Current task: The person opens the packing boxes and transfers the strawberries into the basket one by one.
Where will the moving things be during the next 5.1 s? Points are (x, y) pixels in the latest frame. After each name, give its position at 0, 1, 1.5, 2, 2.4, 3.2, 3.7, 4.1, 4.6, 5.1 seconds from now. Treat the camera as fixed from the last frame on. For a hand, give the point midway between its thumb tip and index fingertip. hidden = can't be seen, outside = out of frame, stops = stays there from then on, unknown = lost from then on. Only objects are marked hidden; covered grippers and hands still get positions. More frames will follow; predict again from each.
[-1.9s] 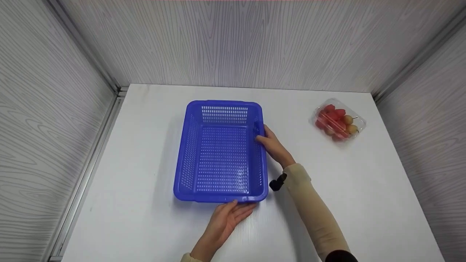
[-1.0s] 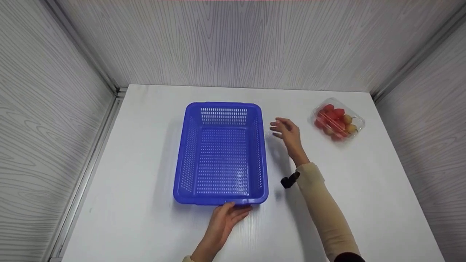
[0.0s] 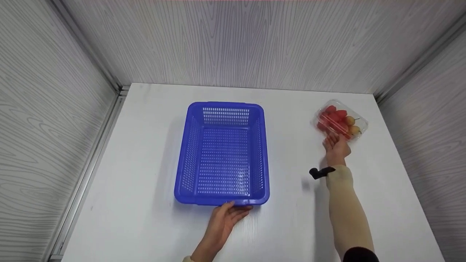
clear plastic clamshell fruit box: (341, 122) (328, 143) (318, 163) (316, 177) (314, 183) stops
left hand: (235, 197) (208, 195) (214, 198) (258, 209) (281, 200) (287, 195) stops
right hand: (333, 130) (329, 155) (323, 176) (324, 191) (324, 200) (289, 194) (287, 192) (288, 192) (287, 192) (297, 178)

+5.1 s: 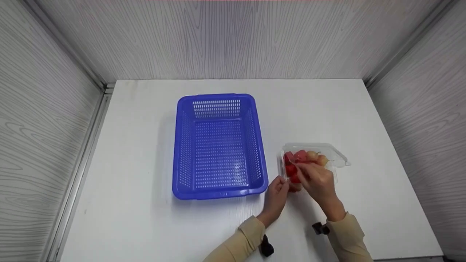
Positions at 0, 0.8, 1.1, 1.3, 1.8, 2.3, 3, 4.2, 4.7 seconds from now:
clear plastic clamshell fruit box: (310, 168) (307, 167) (305, 166) (304, 166) (306, 166) (306, 158) stops
left hand: (286, 181) (287, 182) (287, 182) (286, 183) (288, 182) (285, 201) (202, 150) (173, 133) (174, 132)
right hand: (294, 163) (285, 108) (275, 111) (272, 117) (271, 115) (279, 89) (267, 119) (258, 136) (259, 135)

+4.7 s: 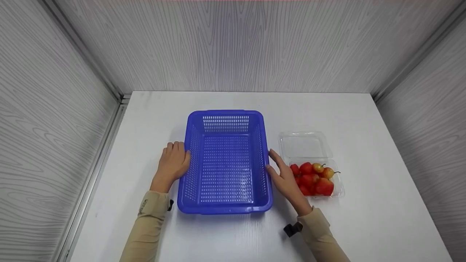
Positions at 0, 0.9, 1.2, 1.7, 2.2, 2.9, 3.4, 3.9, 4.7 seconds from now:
red strawberry: (307, 168) (307, 168) (307, 168) (303, 168) (303, 168) (305, 167) (308, 164) (303, 149) (251, 128)
right hand: (266, 154) (305, 160) (303, 163) (302, 163) (299, 166) (300, 164) (305, 161) (298, 146) (247, 125)

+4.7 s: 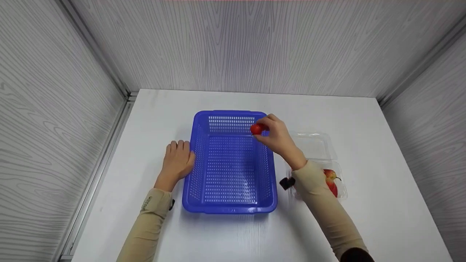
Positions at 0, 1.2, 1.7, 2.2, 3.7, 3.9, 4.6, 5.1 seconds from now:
red strawberry: (256, 130) (221, 145) stops
right hand: (252, 126) (215, 141) (216, 143) (217, 145) (217, 144) (223, 140) (274, 123) (301, 150)

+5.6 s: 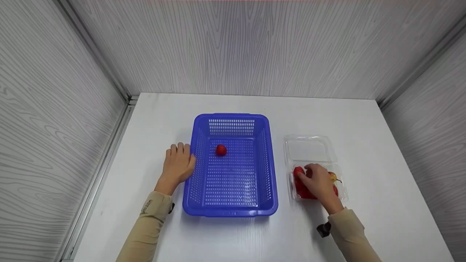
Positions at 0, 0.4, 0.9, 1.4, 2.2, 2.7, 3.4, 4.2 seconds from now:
red strawberry: (299, 172) (298, 172) (298, 172) (302, 169) (304, 160) (289, 144) (252, 131) (238, 142)
right hand: (298, 167) (294, 169) (293, 170) (296, 167) (300, 157) (284, 142) (249, 129) (235, 140)

